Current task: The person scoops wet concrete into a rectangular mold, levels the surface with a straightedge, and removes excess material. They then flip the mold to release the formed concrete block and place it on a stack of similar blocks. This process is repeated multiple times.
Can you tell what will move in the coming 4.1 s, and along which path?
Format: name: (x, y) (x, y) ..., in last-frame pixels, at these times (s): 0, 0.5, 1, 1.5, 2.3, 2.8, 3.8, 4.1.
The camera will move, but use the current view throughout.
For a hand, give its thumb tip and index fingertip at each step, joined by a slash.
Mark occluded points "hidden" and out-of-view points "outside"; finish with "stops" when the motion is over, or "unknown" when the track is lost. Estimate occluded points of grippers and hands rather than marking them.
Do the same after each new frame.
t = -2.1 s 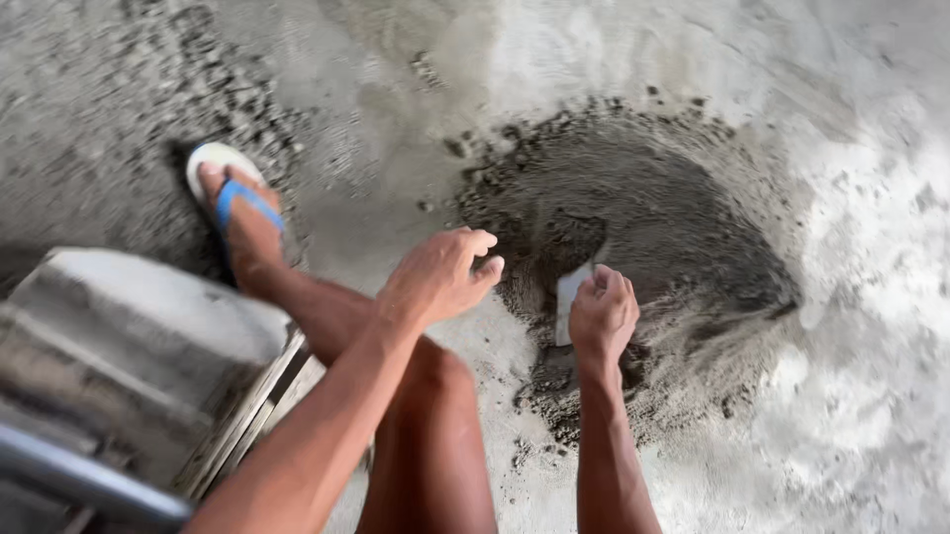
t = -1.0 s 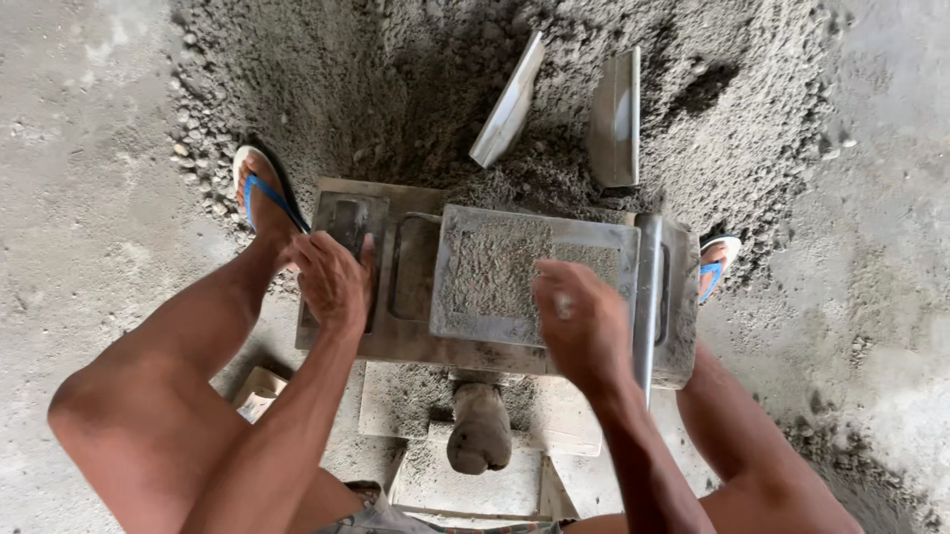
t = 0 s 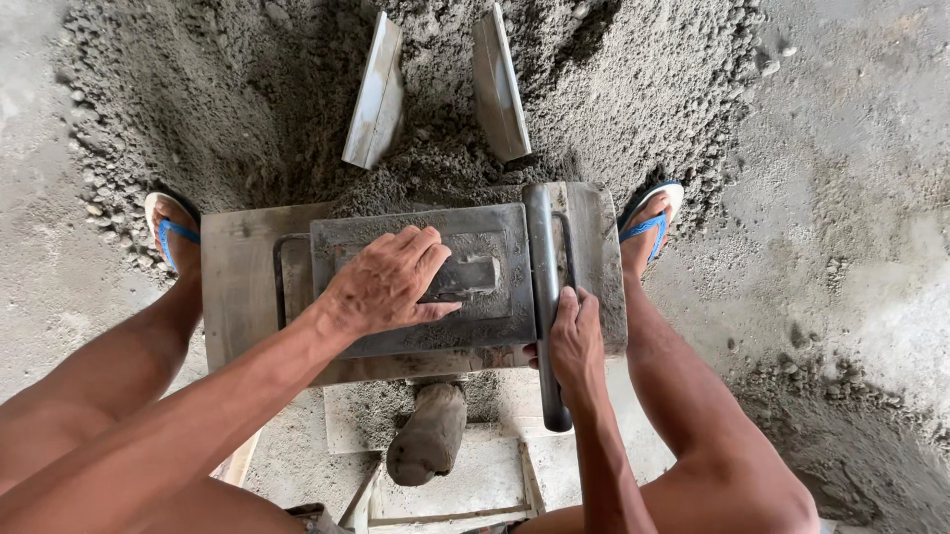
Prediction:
dark metal press lid: (442, 277) (429, 280) (387, 279) (387, 284) (394, 300) (391, 292) (410, 278) (410, 278)
steel pipe: (548, 307) (553, 344) (412, 346) (435, 315) (437, 350) (433, 365) (610, 312) (602, 285)
left hand: (460, 319)/(437, 271) (465, 312)/(449, 249) (387, 346)/(365, 261) (389, 350)/(362, 261) (384, 350)/(361, 260) (382, 345)/(361, 260) (285, 236)/(278, 235) (289, 240)/(298, 255)
right hand: (574, 294)/(567, 302) (569, 311)/(578, 292) (372, 319)/(381, 360) (397, 295)/(408, 333) (390, 310)/(420, 351) (394, 316)/(403, 382) (587, 273)/(595, 310) (584, 272)/(611, 279)

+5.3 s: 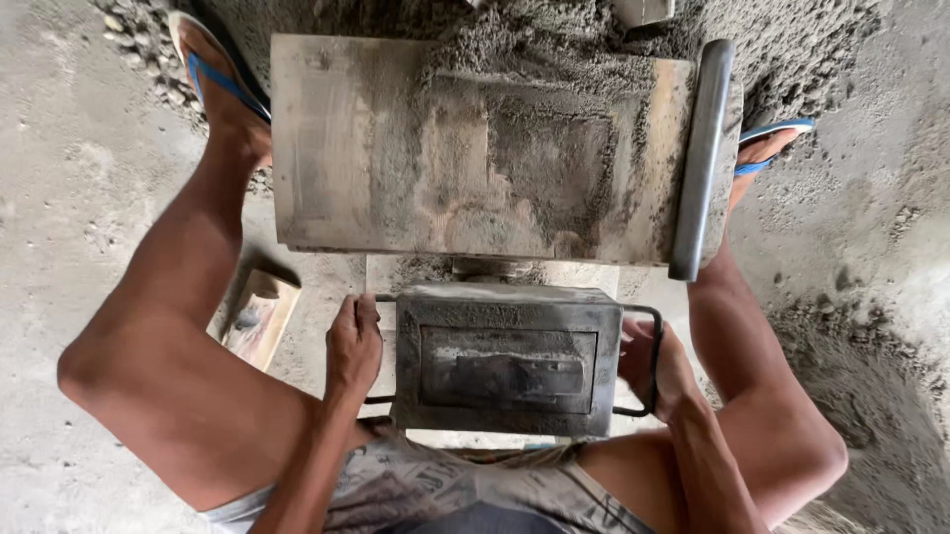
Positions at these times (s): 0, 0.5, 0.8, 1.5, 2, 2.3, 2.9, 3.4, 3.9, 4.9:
rectangular metal mold with handles: (508, 360) (495, 304) (473, 280) (473, 280) (473, 280) (473, 280) (473, 280) (473, 280) (473, 280) hidden
dark metal press lid: (506, 369) (505, 390) (493, 353) (502, 343) (332, 150) (285, 121) (304, 138) (304, 138) hidden hidden
fresh concrete block: hidden (506, 334) (489, 321) (489, 321) (489, 321) (489, 321) (489, 321) (507, 302) hidden hidden
left hand: (363, 301)/(376, 327) (406, 287)/(404, 290) (399, 288)/(397, 294) (538, 405)/(529, 343) (373, 175)/(322, 154) (326, 128)/(274, 117) (378, 282)/(417, 295) (373, 227)/(425, 249) unknown
right hand: (643, 326)/(605, 330) (605, 319)/(602, 323) (615, 292)/(608, 295) (602, 404)/(604, 357) (367, 150)/(346, 84) (305, 87)/(281, 31) (649, 302)/(615, 303) (611, 270)/(573, 279) unknown

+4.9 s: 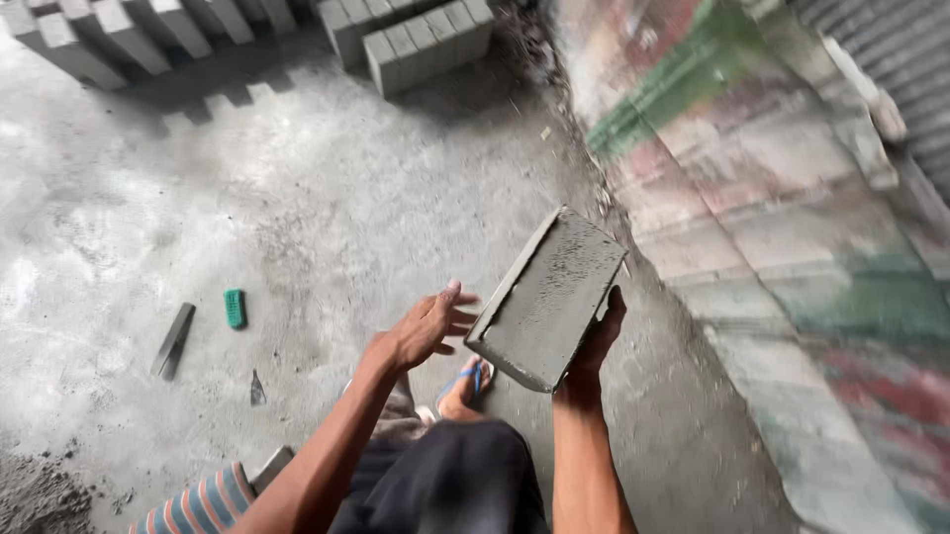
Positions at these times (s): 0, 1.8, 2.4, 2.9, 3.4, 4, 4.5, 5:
fresh concrete block: (546, 298) (363, 79) (364, 102) (359, 113) (363, 93) (363, 93) hidden hidden
black rectangular base plate: hidden (337, 98) (344, 116) (340, 128) (316, 74) (366, 196) (269, 514) outside
left hand: (458, 286)/(478, 309) (362, 65)/(369, 76) (370, 66)/(373, 76) (349, 84)/(354, 86) (325, 41)/(333, 52) (344, 119)/(347, 125) (316, 476)/(323, 464) outside
right hand: (611, 290)/(575, 274) (377, 94)/(374, 90) (379, 140)/(374, 136) (370, 138)/(369, 137) (334, 80)/(339, 83) (366, 213)/(376, 233) outside outside

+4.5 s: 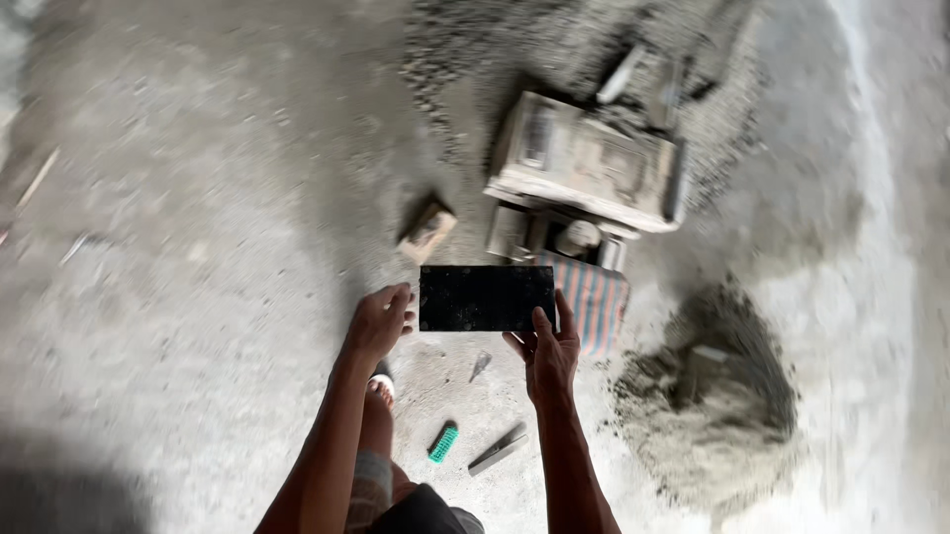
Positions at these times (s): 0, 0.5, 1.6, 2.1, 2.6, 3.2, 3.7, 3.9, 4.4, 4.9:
rectangular metal mold with handles: (572, 237) (572, 237) (572, 237) (572, 237) (572, 237) (572, 237) (572, 237) (582, 241) (575, 254) (624, 174)
black rectangular base plate: (487, 298) (672, 222) (616, 174) stops
stool with striped seat: (585, 303) (585, 303) (585, 303) (585, 285) (592, 268) (592, 268) (592, 268) (592, 268) (592, 268) hidden
left hand: (409, 295)/(409, 295) (642, 184)/(621, 193) (601, 158)/(592, 158) (565, 244)/(549, 267) (572, 228)/(549, 238) (628, 149)/(633, 150) (602, 206)/(602, 209) (563, 220)/(545, 213) (546, 224)/(534, 236) (590, 132)/(587, 143)
right hand: (537, 318)/(553, 301) (732, 238)/(737, 239) (657, 195)/(653, 185) (641, 284)/(630, 283) (650, 244)/(650, 244) (650, 162)/(646, 174) (629, 227)/(623, 227) (620, 253)/(617, 254) (630, 260)/(629, 263) (694, 173)/(685, 171)

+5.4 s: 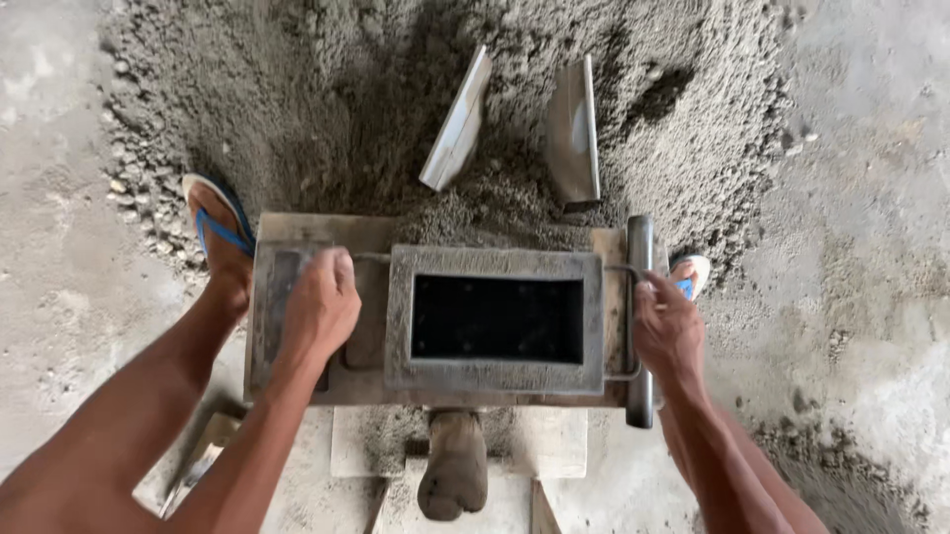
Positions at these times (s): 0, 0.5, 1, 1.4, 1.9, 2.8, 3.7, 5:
flat metal hand scoop: (456, 119) (470, 91) outside outside (426, 77) (436, 126) (499, 287) (435, 214)
flat metal hand scoop: (573, 132) (574, 110) outside outside (588, 107) (638, 161) (528, 440) (499, 268)
left hand: (344, 268)/(346, 268) (476, 110)/(463, 116) outside (463, 28)/(458, 31) (430, 126)/(423, 140) (438, 184)/(436, 161) (468, 299)/(464, 302) (414, 292)/(413, 253)
right hand: (643, 291)/(640, 287) (576, 120)/(587, 124) outside (578, 36)/(575, 39) (597, 127)/(586, 147) (620, 214)/(609, 204) (569, 435)/(561, 429) (541, 293)/(499, 284)

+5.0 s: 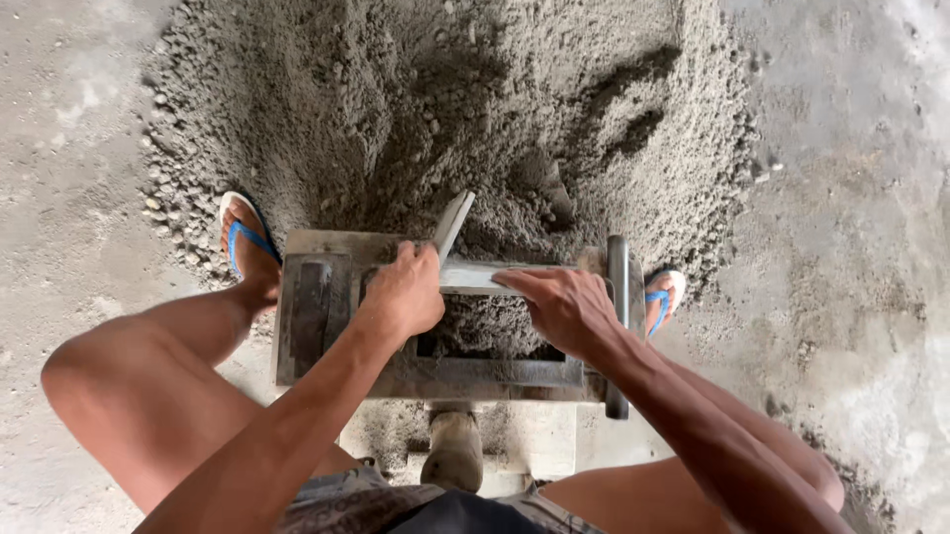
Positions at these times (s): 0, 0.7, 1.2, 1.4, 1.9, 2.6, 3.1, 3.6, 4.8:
flat metal hand scoop: (447, 234) (477, 263) (454, 165) (428, 167) (414, 211) (452, 269) (503, 271) (450, 272) (423, 150)
flat metal hand scoop: (497, 277) (555, 369) (567, 235) (527, 238) (492, 234) (573, 285) (512, 353) (543, 288) (603, 172)
left hand: (428, 298)/(426, 266) (441, 296)/(472, 266) (429, 209)/(440, 185) (418, 199)/(419, 173) (413, 245)/(403, 218) (443, 345)/(434, 302) (462, 304)/(514, 274) (464, 347)/(440, 302) (412, 169)/(409, 150)
right hand: (531, 298)/(498, 290) (594, 389)/(576, 376) (617, 249)/(612, 248) (556, 234)/(549, 229) (531, 244)/(511, 230) (607, 357)/(587, 306) (575, 372)/(544, 361) (563, 346)/(558, 321) (608, 189)/(604, 189)

